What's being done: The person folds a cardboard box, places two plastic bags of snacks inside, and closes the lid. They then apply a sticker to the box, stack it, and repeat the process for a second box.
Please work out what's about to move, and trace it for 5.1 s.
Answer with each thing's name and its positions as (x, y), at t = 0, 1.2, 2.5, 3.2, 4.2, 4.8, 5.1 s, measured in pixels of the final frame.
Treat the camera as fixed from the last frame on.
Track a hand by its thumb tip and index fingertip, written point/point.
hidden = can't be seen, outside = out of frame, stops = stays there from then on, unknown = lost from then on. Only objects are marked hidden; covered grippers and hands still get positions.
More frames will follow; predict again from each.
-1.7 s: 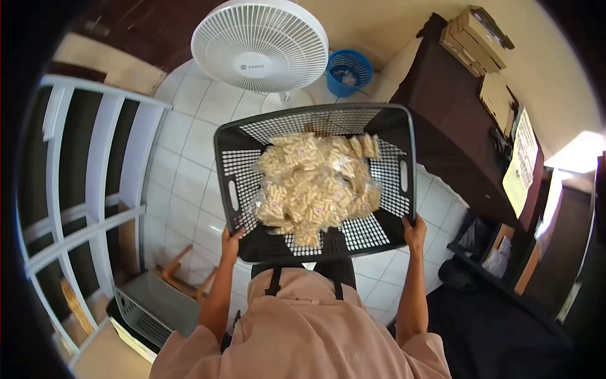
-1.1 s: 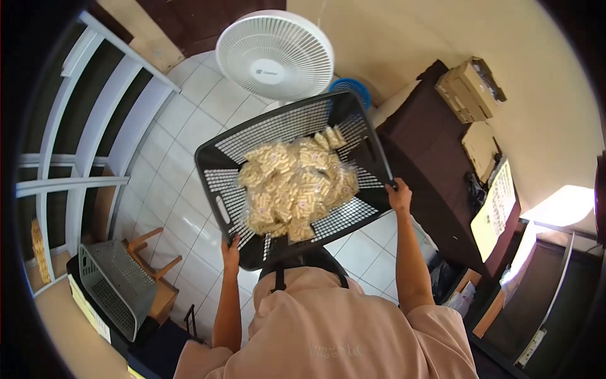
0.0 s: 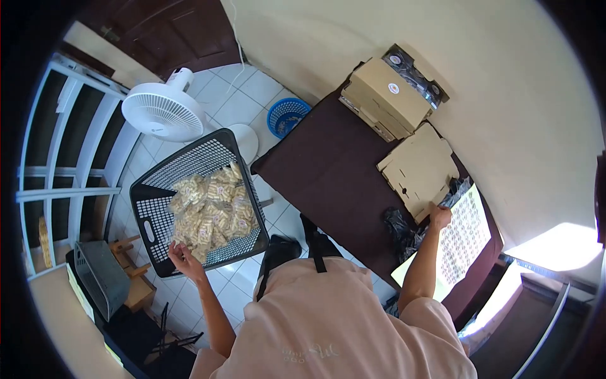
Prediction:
folding cardboard box: (419, 171) (323, 166) (313, 168) (313, 164) (316, 163) (318, 162) (333, 148)
left hand: (181, 245)/(174, 242) (296, 190)/(289, 171) (295, 204)/(295, 195) (302, 192)/(295, 198) (305, 198)/(300, 195) (303, 198)/(286, 164) (311, 179)/(300, 146)
right hand: (432, 202)/(439, 207) (374, 182)/(370, 173) (343, 193)/(339, 188) (334, 200)/(339, 188) (346, 147)/(355, 141) (346, 150)/(350, 144) (356, 146)/(363, 137)

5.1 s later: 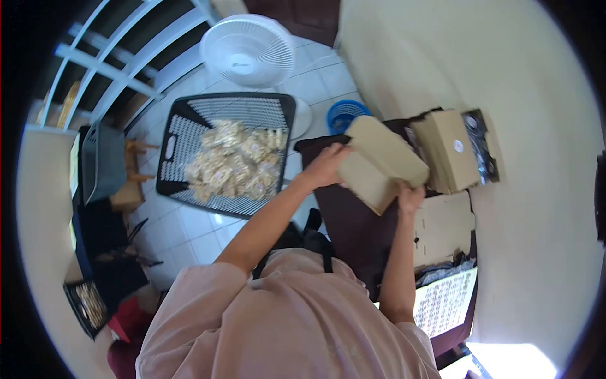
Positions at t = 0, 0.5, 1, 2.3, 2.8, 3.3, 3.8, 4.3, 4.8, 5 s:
folding cardboard box: (379, 168) (391, 160) stops
clear bag of snacks: hidden hidden hidden (188, 173) (180, 175) (233, 151) (234, 153) (295, 153) (363, 163) (387, 181)
clear bag of snacks: hidden hidden hidden hidden hidden hidden (234, 167) (291, 161) (300, 157) (302, 159)
left hand: (345, 184)/(352, 149) (292, 175)/(290, 160) (229, 190)/(218, 173) (193, 162)/(196, 162) (185, 164)/(190, 161) (167, 143)/(172, 137) (230, 166)/(244, 136) (295, 162)/(286, 139) (301, 161)/(298, 145) (302, 160)/(301, 148)
right hand: (399, 178)/(408, 173) (423, 192)/(431, 194) (274, 177)/(277, 176) (204, 161)/(205, 160) (189, 162)/(194, 160) (250, 144)/(256, 143) (247, 142)/(253, 144) (299, 171)/(306, 168) (364, 184)/(371, 167) (392, 194)/(391, 179)

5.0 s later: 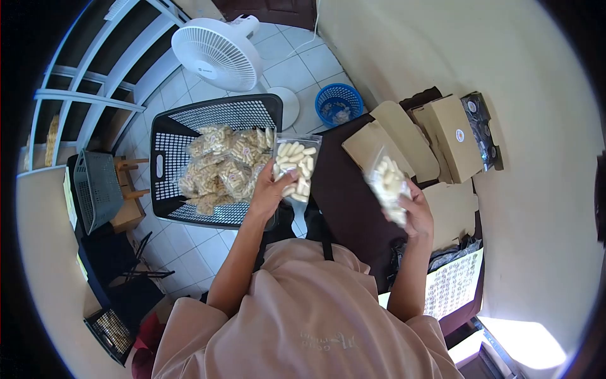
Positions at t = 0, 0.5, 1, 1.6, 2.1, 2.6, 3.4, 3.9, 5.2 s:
clear bag of snacks: (388, 185) (390, 175) (383, 174) (385, 173) (389, 175) (378, 170) stops
clear bag of snacks: (295, 168) (330, 150) (366, 149) (371, 145) (376, 155) (367, 147) (361, 146) stops
clear bag of snacks: hidden hidden hidden hidden hidden hidden hidden (227, 191) (246, 176)
left hand: (296, 171)/(294, 157) (332, 157)/(329, 137) (381, 151)/(387, 139) (384, 136)/(381, 126) (393, 154)/(393, 142) (369, 174)/(379, 154) (332, 176)/(336, 154) (186, 215)/(187, 210) (257, 177)/(270, 171)
right hand: (394, 199)/(392, 179) (398, 186)/(400, 177) (389, 183)/(392, 167) (390, 176)/(399, 164) (386, 168)/(396, 156) (387, 167)/(399, 154) (364, 160)/(370, 149) (238, 182)/(248, 180) (277, 200)/(283, 188)

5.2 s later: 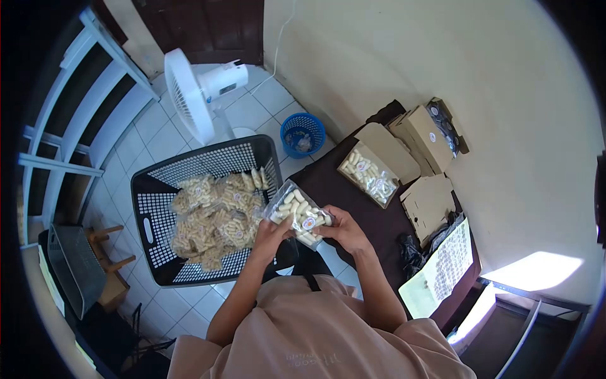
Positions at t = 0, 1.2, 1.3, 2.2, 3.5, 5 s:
folding cardboard box: (376, 168) (376, 168) (376, 168) (372, 172) (372, 182) (367, 186)
clear bag of snacks: (299, 214) (400, 164) (402, 168) (404, 172) (404, 172) hidden
left hand: (284, 215)/(290, 207) (369, 184)/(381, 164) (368, 184)/(384, 163) (331, 167)/(324, 155) (359, 155)/(358, 151) (346, 181)/(361, 169)
right hand: (314, 231)/(315, 218) (385, 182)/(388, 168) (397, 181)/(399, 174) (404, 183)/(401, 187) (393, 197)/(399, 190) (371, 211)/(385, 191)

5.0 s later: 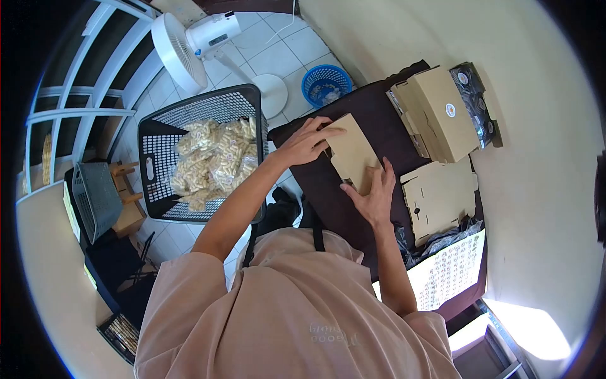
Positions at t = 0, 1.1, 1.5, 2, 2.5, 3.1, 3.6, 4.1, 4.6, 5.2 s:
left hand: (325, 144)/(345, 132) (322, 159)/(337, 127) (321, 159)/(341, 129) (321, 159)/(341, 129) (333, 158)/(335, 123) (329, 174)/(328, 159) (338, 169)/(341, 152) (338, 169)/(342, 151) (331, 159)/(336, 150) (337, 157)/(335, 156)
right hand: (348, 186)/(371, 166) (344, 179)/(352, 167) (343, 177)/(352, 167) (343, 178)/(351, 168) (343, 176)/(351, 169) (341, 166)/(355, 158) (348, 162)/(359, 159) (346, 162)/(359, 160) (340, 164)/(355, 161) (338, 170)/(349, 162)

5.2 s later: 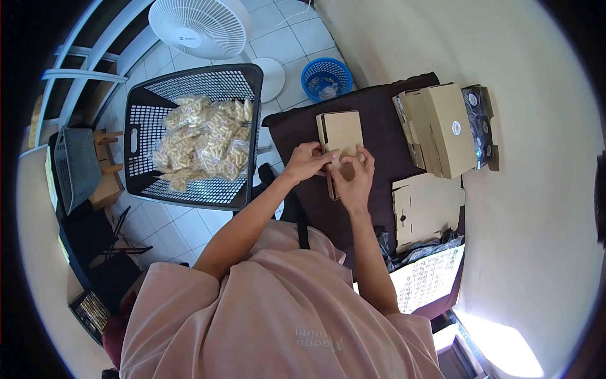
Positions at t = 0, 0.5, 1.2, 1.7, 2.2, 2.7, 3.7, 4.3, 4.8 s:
folding cardboard box: (342, 152) (363, 151) (374, 147) (383, 141) (388, 136) (387, 130) (393, 139) (400, 142) (400, 142)
round logo sticker: hidden hidden hidden (413, 268) (431, 250) (397, 133) stops
left hand: (334, 155)/(331, 152) (353, 167)/(349, 142) (370, 155)/(359, 145) (380, 147)/(369, 143) (388, 145)/(372, 148) (380, 146)/(368, 155) (385, 146)/(400, 135) (402, 122)/(414, 115) (466, 113)/(483, 113)
right hand: (334, 168)/(346, 161) (367, 182)/(383, 177) (414, 269)/(417, 268) (415, 264)/(413, 266) (431, 242)/(432, 242) (395, 139)/(399, 134) (498, 152)/(505, 150) (473, 140)/(479, 133) (477, 144)/(483, 136)

